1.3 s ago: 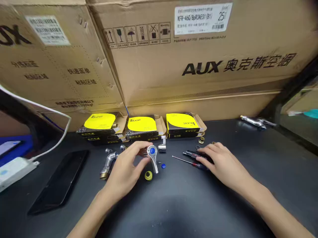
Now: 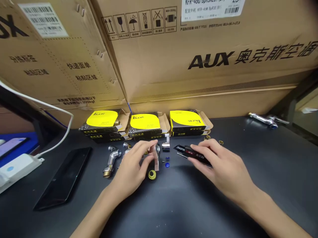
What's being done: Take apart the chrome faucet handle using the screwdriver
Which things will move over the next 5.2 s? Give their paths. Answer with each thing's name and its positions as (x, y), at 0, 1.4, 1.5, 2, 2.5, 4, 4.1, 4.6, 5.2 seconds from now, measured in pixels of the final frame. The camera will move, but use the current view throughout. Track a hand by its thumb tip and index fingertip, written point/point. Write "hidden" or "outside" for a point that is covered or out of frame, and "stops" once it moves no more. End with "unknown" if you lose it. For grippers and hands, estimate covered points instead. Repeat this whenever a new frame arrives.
chrome faucet lever handle: (157, 155) (157, 160) (158, 160) (160, 168) (159, 166) (165, 175) (163, 162) (162, 176) (160, 163)
small red-handled screwdriver: (188, 157) (189, 159) (189, 159) (181, 166) (176, 166) (173, 166) (172, 163) (172, 167) (171, 161)
black utility knife: (196, 155) (217, 163) stops
left hand: (149, 154)/(158, 143) (151, 156)/(162, 145) (150, 157)/(162, 145) (151, 161)/(167, 153) (148, 164)/(163, 154) (148, 167)/(168, 158) (151, 165)/(165, 154) (146, 168)/(170, 161) (151, 161)/(163, 151)
right hand: (193, 157)/(193, 148) (192, 161)/(192, 160) (192, 160)/(191, 159) (179, 165)/(182, 178) (175, 167)/(191, 175) (174, 165)/(189, 178) (172, 168)/(188, 173) (171, 165)/(184, 186) (173, 162)/(175, 169)

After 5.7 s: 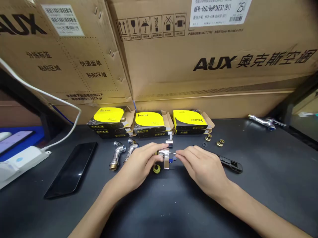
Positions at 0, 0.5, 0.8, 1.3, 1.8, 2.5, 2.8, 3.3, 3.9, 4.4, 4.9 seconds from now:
chrome faucet lever handle: (166, 157) (158, 147) (160, 153) (167, 154) (168, 154) (162, 155) (164, 156) (164, 156) (165, 158) (164, 157) (161, 154)
brass valve cartridge: hidden (149, 148) (152, 149) (158, 153) (160, 155) (155, 148) (157, 150) (157, 150) hidden hidden hidden
small red-handled screwdriver: (177, 154) (186, 157) (193, 161) (213, 171) (213, 171) (195, 156) (194, 159) (194, 160) (193, 160) (189, 157) (187, 156)
left hand: (159, 154)/(169, 146) (156, 146)/(161, 142) (161, 152)/(163, 142) (160, 155)/(165, 148) (163, 158)/(171, 146) (157, 149)/(165, 143) (160, 151)/(168, 144) (159, 152)/(168, 144) (160, 152)/(169, 145) (157, 151)/(167, 144) (156, 149)/(164, 143)
right hand: (179, 154)/(178, 155) (188, 157)/(190, 160) (182, 157)/(181, 156) (175, 159)/(169, 151) (173, 160)/(169, 147) (198, 160)/(193, 159) (195, 161)/(190, 160) (194, 162)/(189, 160) (195, 163)/(190, 161) (185, 157)/(185, 164) (187, 156)/(185, 158)

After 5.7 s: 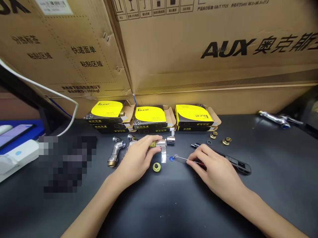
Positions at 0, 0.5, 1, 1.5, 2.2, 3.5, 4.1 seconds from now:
chrome faucet lever handle: (162, 148) (161, 147) (162, 147) (169, 152) (188, 147) (183, 137) (180, 143)
brass valve cartridge: (154, 144) (152, 144) (152, 144) (158, 149) (147, 147) (148, 167) (149, 167)
small red-handled screwdriver: (194, 162) (193, 156) (195, 157) (187, 152) stops
tiny handle screw: (175, 156) (175, 149) (170, 164) stops
left hand: (158, 147)/(161, 140) (157, 145)/(160, 139) (157, 146)/(161, 139) (159, 150)/(168, 141) (153, 148)/(150, 146) (150, 171)/(158, 161) (91, 152)/(74, 142)
right hand: (190, 161)/(191, 163) (193, 157)/(191, 159) (193, 157)/(195, 160) (180, 163)/(175, 145) (188, 150)/(189, 141) (191, 142)/(182, 138) (188, 146)/(185, 141)

